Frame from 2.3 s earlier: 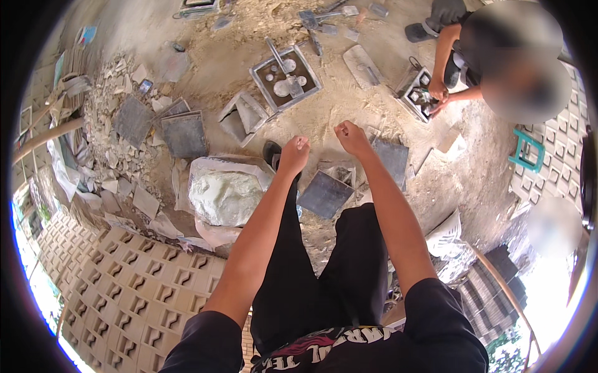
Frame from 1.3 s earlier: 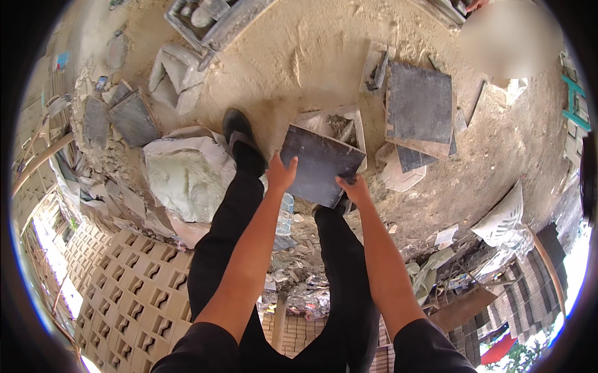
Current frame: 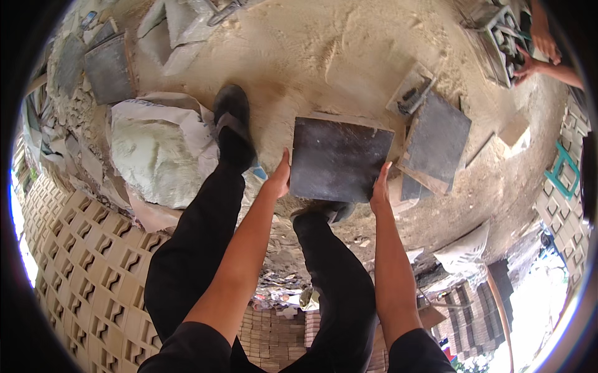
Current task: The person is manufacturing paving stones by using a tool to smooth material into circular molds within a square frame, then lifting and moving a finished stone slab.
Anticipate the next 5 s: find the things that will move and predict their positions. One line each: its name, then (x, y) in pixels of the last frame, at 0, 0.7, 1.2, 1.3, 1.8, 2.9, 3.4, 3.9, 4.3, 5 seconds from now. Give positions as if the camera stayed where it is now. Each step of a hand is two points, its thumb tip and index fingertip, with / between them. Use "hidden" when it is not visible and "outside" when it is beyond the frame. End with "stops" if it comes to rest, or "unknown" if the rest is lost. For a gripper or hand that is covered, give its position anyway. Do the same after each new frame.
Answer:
dark square board: (339, 160) (327, 114) (319, 118) (319, 118) (319, 118) hidden hidden hidden hidden hidden
left hand: (284, 146)/(303, 159) (280, 137)/(290, 144) (189, 136)/(201, 139) (114, 92)/(136, 97) unknown
right hand: (386, 161)/(381, 165) (365, 115)/(383, 115) (308, 168)/(321, 151) (245, 108)/(275, 84) unknown

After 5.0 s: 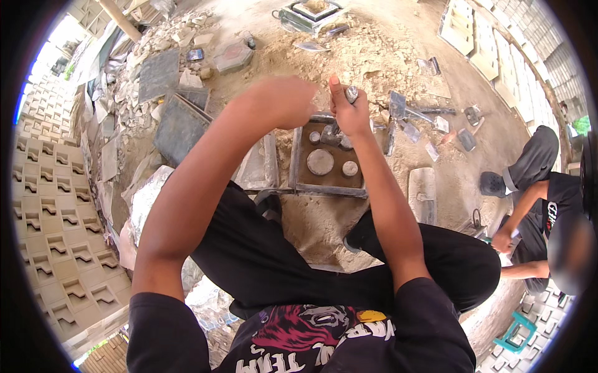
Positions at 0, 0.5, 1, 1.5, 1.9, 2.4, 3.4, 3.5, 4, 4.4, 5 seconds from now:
left hand: (312, 108)/(302, 98) (318, 102)/(312, 96) (311, 97)/(300, 91) (310, 98)/(300, 93) (310, 96)/(304, 88) (290, 70)/(307, 55) (292, 73)/(309, 67) (292, 69)/(307, 61) (311, 78)/(309, 66) (302, 82)/(296, 74) (317, 93)/(308, 83)
right hand: (330, 79)/(331, 106) (341, 82)/(341, 112) (343, 80)/(342, 109) (326, 87)/(329, 113) (316, 98)/(323, 119) (315, 109)/(326, 122) (313, 106)/(318, 121) (320, 99)/(324, 121) (328, 81)/(332, 110) (326, 97)/(327, 111) (329, 95)/(329, 113)

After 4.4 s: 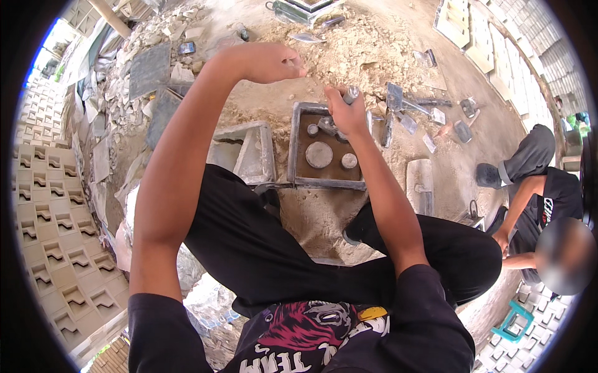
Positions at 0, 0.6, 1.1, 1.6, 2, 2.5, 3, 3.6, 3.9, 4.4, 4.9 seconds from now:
metal tamper with rod handle: (344, 104) (342, 106) (350, 108) (346, 101) (338, 111) (328, 109) (315, 80) (300, 109) (310, 106) (301, 121) (304, 142)
left hand: (302, 74)/(295, 66) (318, 85)/(308, 75) (312, 84)/(302, 72) (321, 87)/(309, 71) (318, 85)/(308, 72) (307, 77)/(303, 64) (295, 58)/(276, 53) (294, 49)/(266, 46) (297, 35)/(262, 43) (305, 35)/(274, 43) (298, 50)/(272, 44)
right hand: (325, 90)/(326, 103) (329, 87)/(329, 106) (336, 85)/(338, 105) (330, 90)/(337, 107) (319, 102)/(331, 121) (305, 96)/(312, 115) (296, 66)/(300, 88) (275, 97)/(287, 125) (285, 94)/(294, 121) (285, 114)/(291, 134) (283, 132)/(294, 153)

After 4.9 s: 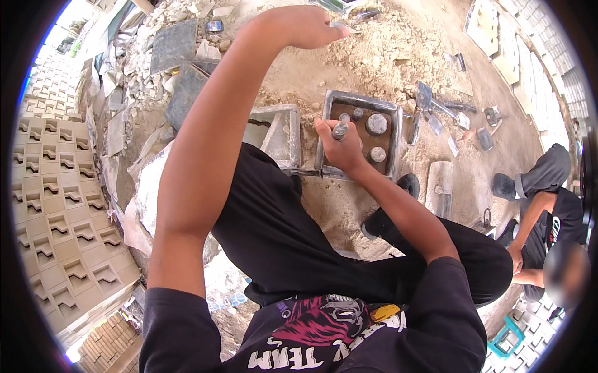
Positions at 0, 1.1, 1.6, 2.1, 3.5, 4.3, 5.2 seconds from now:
metal tamper with rod handle: (340, 131) (345, 129) (348, 125) (351, 95) (346, 69) (351, 72) (360, 71)
left hand: (346, 36)/(316, 27) (346, 46)/(319, 36) (327, 47)/(299, 40) (315, 43)/(293, 39) (331, 55)/(303, 47) (337, 54)/(307, 46) (350, 61)/(319, 50)
right hand: (320, 118)/(328, 140) (320, 117)/(327, 140) (325, 113)/(330, 137) (330, 86)/(335, 107) (337, 49)/(340, 56) (345, 51)/(355, 53) (354, 56)/(366, 61)

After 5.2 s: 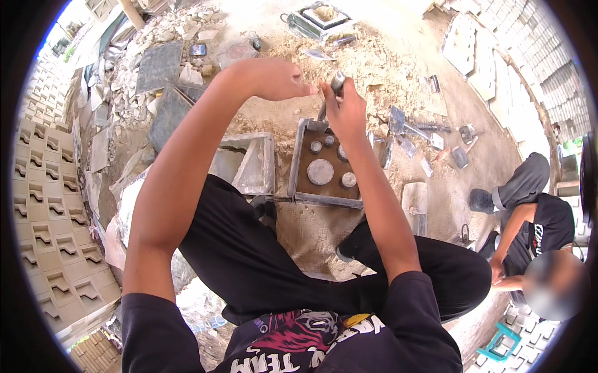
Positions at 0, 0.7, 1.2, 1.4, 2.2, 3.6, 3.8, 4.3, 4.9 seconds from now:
metal tamper with rod handle: (330, 99) (338, 104) (359, 107) (366, 108) (379, 107) (370, 114) (372, 113) (364, 104) (343, 100)
left hand: (318, 91)/(291, 79) (327, 90)/(300, 82) (335, 97)/(309, 85) (340, 102)/(315, 90) (348, 112)/(333, 93) (329, 123)/(314, 105) (347, 111)/(334, 87) (342, 116)/(327, 93) (329, 110)/(314, 93)
right hand: (324, 85)/(337, 89) (335, 92)/(338, 93) (359, 93)/(360, 94) (369, 91)/(369, 92) (376, 97)/(379, 94) (371, 109)/(372, 106) (374, 105)/(374, 102) (368, 89)/(367, 89) (339, 92)/(342, 89)

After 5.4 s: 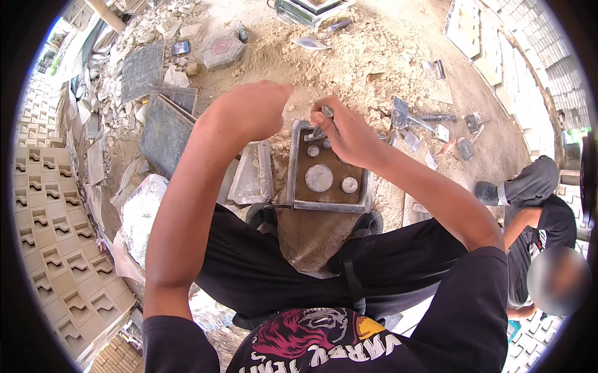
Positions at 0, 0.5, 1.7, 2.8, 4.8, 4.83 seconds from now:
metal tamper with rod handle: (321, 122) (315, 132) (334, 116) (322, 117) (318, 108) (319, 108)
right hand: (318, 118)/(321, 112) (310, 132)/(312, 124) (316, 108)/(323, 112) (305, 100)/(312, 110) (425, 171)/(428, 153) (425, 173)/(428, 154)

